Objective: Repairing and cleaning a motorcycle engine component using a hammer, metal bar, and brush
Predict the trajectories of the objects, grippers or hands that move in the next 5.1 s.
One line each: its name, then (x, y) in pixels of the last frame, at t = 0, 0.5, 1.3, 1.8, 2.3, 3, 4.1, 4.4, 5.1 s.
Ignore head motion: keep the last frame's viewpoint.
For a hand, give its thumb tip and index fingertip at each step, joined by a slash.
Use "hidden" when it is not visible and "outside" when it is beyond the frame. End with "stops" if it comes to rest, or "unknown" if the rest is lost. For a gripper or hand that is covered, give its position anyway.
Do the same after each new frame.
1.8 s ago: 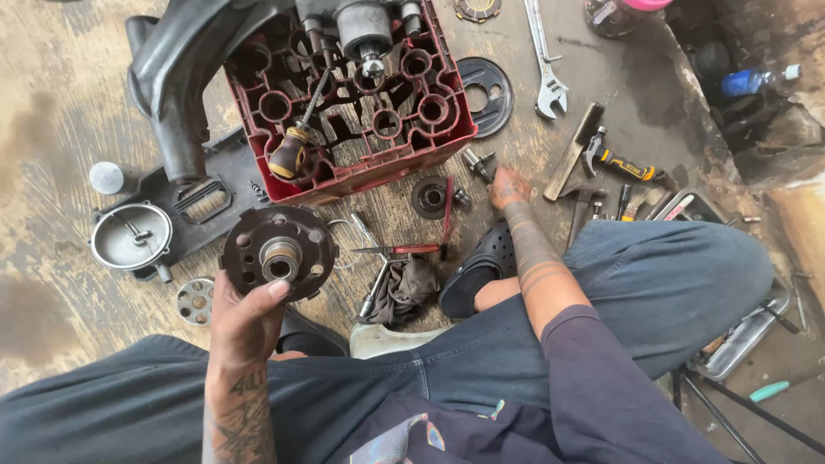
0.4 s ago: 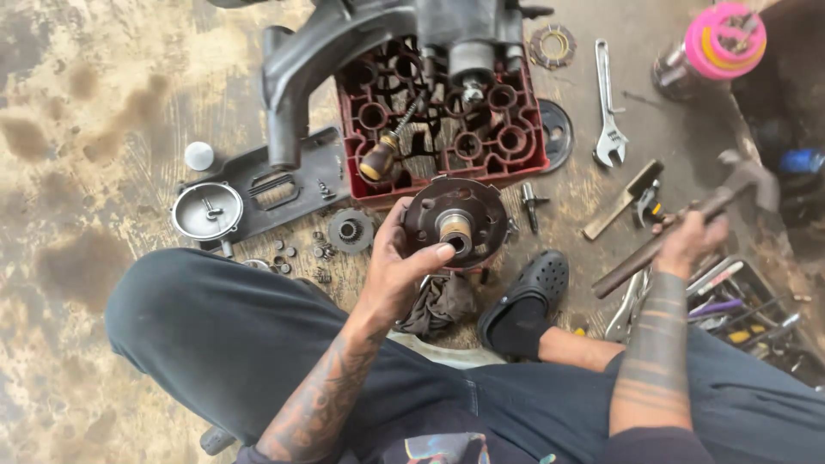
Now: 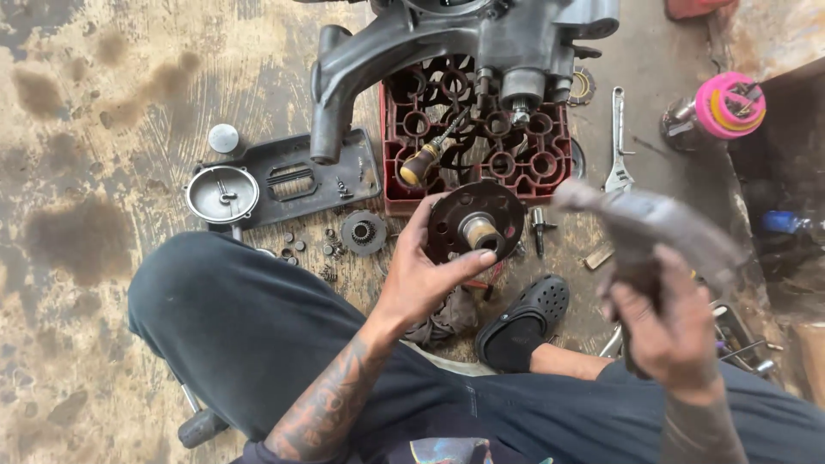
round metal clutch plate with holes and hub: (477, 227) (455, 240) (459, 247) (469, 257) (470, 263) (461, 249) (478, 261) (479, 270) (489, 264)
large claw hammer with dark handle: (648, 251) (592, 299) (684, 363) (634, 339) (575, 344) (633, 369) (631, 337) (638, 337) (618, 334)
left hand: (492, 255)/(470, 203) (480, 269)/(463, 215) (482, 291)/(458, 223) (477, 282)/(472, 235) (467, 266)/(476, 242) (468, 248)/(482, 234) (459, 261)/(473, 235) (474, 305)/(473, 238) (475, 289)/(482, 256)
right hand: (620, 282)/(612, 259) (579, 337)/(579, 310) (644, 387)/(650, 341) (616, 382)/(610, 356) (557, 370)/(578, 336) (596, 374)/(608, 356) (599, 370)/(659, 358) (609, 374)/(671, 361) (599, 383)/(647, 349)

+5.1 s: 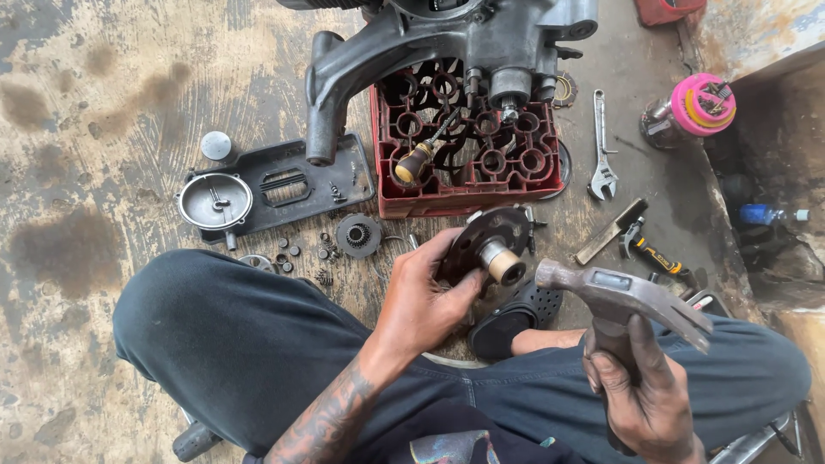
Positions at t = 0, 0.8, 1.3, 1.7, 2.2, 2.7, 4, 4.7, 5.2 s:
round metal clutch plate with holes and hub: (490, 250) (503, 245) (497, 246) (502, 261) (494, 246) (480, 260) (473, 247) (453, 252) (445, 242)
large claw hammer with dark handle: (616, 309) (633, 313) (720, 355) (715, 342) (634, 330) (587, 318) (644, 385) (573, 320) (581, 341)
left hand: (478, 274)/(482, 242) (488, 269)/(495, 230) (467, 273)/(482, 245) (462, 303)/(483, 278) (482, 265)/(482, 225) (460, 239)/(482, 232) (464, 241)/(465, 226) (405, 236)/(460, 186) (406, 219)/(440, 168)
right hand: (599, 361)/(644, 321) (616, 359)/(661, 317) (691, 385)/(760, 364) (682, 376)/(787, 350) (602, 373)/(672, 348) (568, 357)/(603, 338) (604, 380)/(616, 365) (558, 346)/(587, 336) (529, 336)/(531, 312)

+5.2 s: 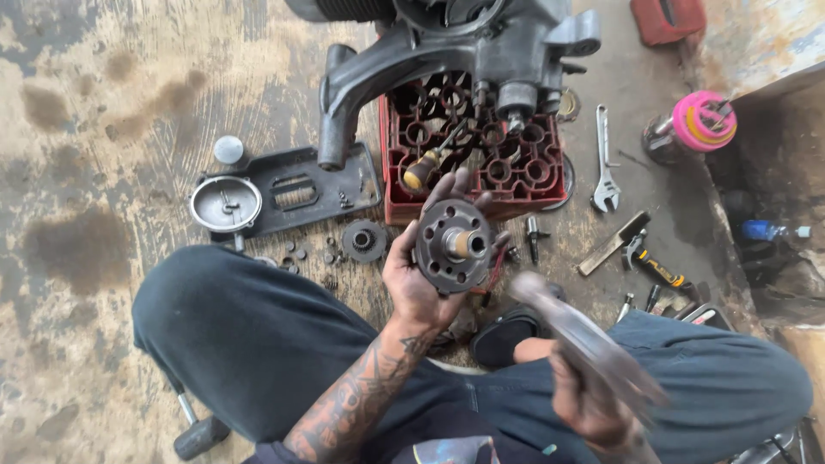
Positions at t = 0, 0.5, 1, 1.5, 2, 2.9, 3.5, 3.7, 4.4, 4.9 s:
round metal clutch plate with holes and hub: (455, 245) (446, 241) (451, 244) (440, 242) (452, 250) (440, 247) (443, 240) (444, 245) (437, 242) (436, 241)
large claw hammer with dark handle: (586, 345) (525, 315) (556, 320) (628, 340) (537, 305) (581, 312) (544, 294) (537, 290) (513, 296) (544, 314)
left hand: (419, 221)/(452, 174) (404, 225)/(434, 165) (408, 220)/(452, 177) (398, 212)/(447, 181) (412, 220)/(460, 187) (393, 209)/(437, 173) (402, 212)/(435, 183) (403, 220)/(444, 183) (405, 210)/(432, 167) (397, 220)/(433, 175)
right hand: (535, 340)/(537, 315) (522, 345)/(525, 319) (539, 346)/(550, 324) (579, 358)/(606, 340) (525, 338)/(535, 311) (556, 349)/(600, 335) (529, 337)/(555, 309) (525, 339)/(551, 300) (509, 338)/(507, 304) (525, 353)/(553, 337)

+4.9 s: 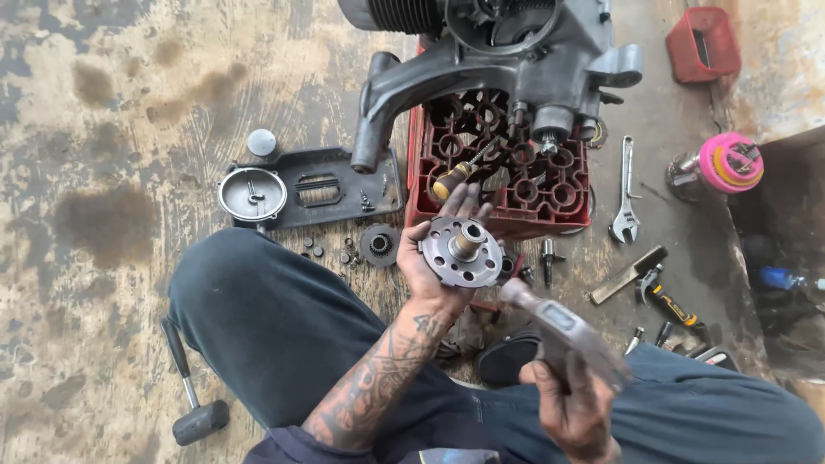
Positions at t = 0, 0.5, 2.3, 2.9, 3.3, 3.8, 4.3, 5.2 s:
round metal clutch plate with holes and hub: (462, 250) (475, 244) (481, 247) (439, 218) (429, 208) (400, 215) (422, 231) (466, 222)
large claw hammer with dark handle: (565, 333) (557, 305) (615, 347) (677, 328) (674, 360) (621, 327) (598, 324) (598, 324)
wooden-handled wire brush: (628, 275) (628, 275) (628, 275) (628, 275) (628, 275) (628, 275) (640, 262) (665, 262)
left hand: (427, 226)/(464, 186) (435, 221)/(471, 188) (439, 218)/(475, 183) (399, 191)/(432, 175) (415, 186)/(418, 179) (393, 210)/(378, 196) (417, 242)/(405, 214) (483, 229)/(453, 202)
right hand: (540, 370)/(574, 356) (538, 353)/(575, 318) (591, 376)/(577, 357) (656, 365)/(680, 329) (640, 343)/(638, 330) (633, 339)/(624, 328) (603, 276)/(626, 283) (629, 300)/(630, 296)

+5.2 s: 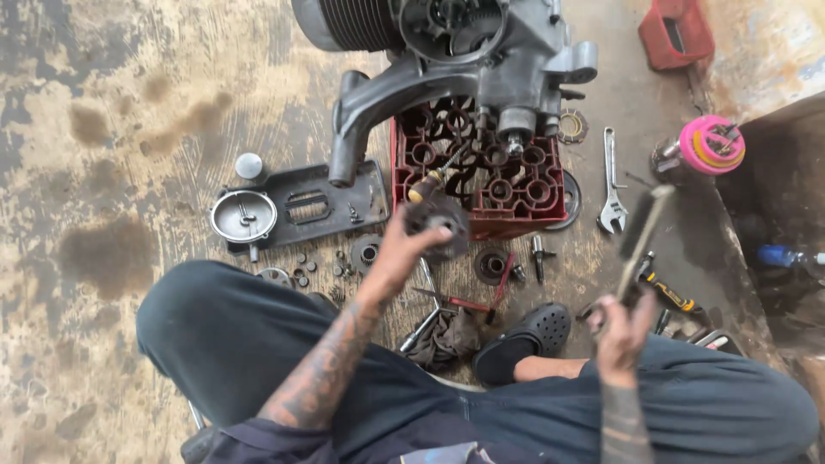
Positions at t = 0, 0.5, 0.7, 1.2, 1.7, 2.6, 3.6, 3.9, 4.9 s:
round metal clutch plate with holes and hub: (438, 227) (504, 194) (511, 202) (506, 195) (503, 196) (505, 194) (508, 189) (510, 188) (514, 195)
wooden-handled wire brush: (638, 251) (555, 256) (556, 254) (535, 204) (525, 199) (526, 230) (568, 283) (603, 283) (592, 284)
left hand: (452, 233)/(427, 208) (519, 208)/(506, 177) (513, 206)/(501, 188) (504, 209)/(500, 188) (504, 209)/(500, 187) (502, 205)/(499, 183) (503, 203)/(501, 180) (507, 205)/(499, 166) (512, 207)/(515, 166)
right hand: (607, 291)/(608, 287) (543, 297)/(550, 281) (542, 297)/(559, 263) (520, 262)/(530, 229) (515, 262)/(525, 234) (515, 282)/(529, 247) (552, 337)/(572, 309) (579, 330)/(605, 305) (570, 332)/(591, 301)

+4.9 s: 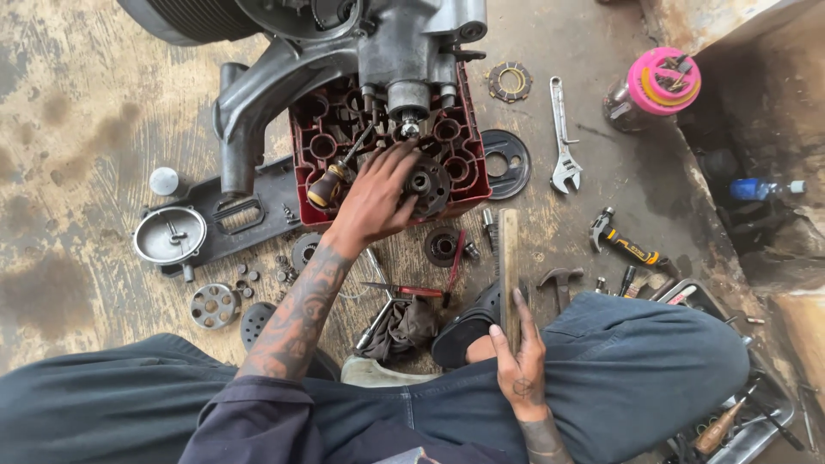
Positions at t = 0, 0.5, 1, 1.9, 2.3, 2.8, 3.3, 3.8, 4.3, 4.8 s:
wooden-handled wire brush: (508, 277) (438, 186) (446, 242) (440, 189) (445, 225) (438, 199) (435, 165) (440, 172) (449, 223) (450, 241)
left hand: (422, 199)/(420, 152) (424, 216)/(411, 162) (423, 209)/(412, 158) (423, 219)/(410, 159) stops
right hand: (497, 327)/(518, 291) (433, 248)/(443, 206) (440, 285)/(450, 243) (431, 239)/(443, 202) (433, 281)/(448, 242) (430, 260)/(443, 224) (431, 217)/(439, 181) (438, 238)/(445, 191) (434, 284)/(449, 236) (442, 299)/(451, 249)

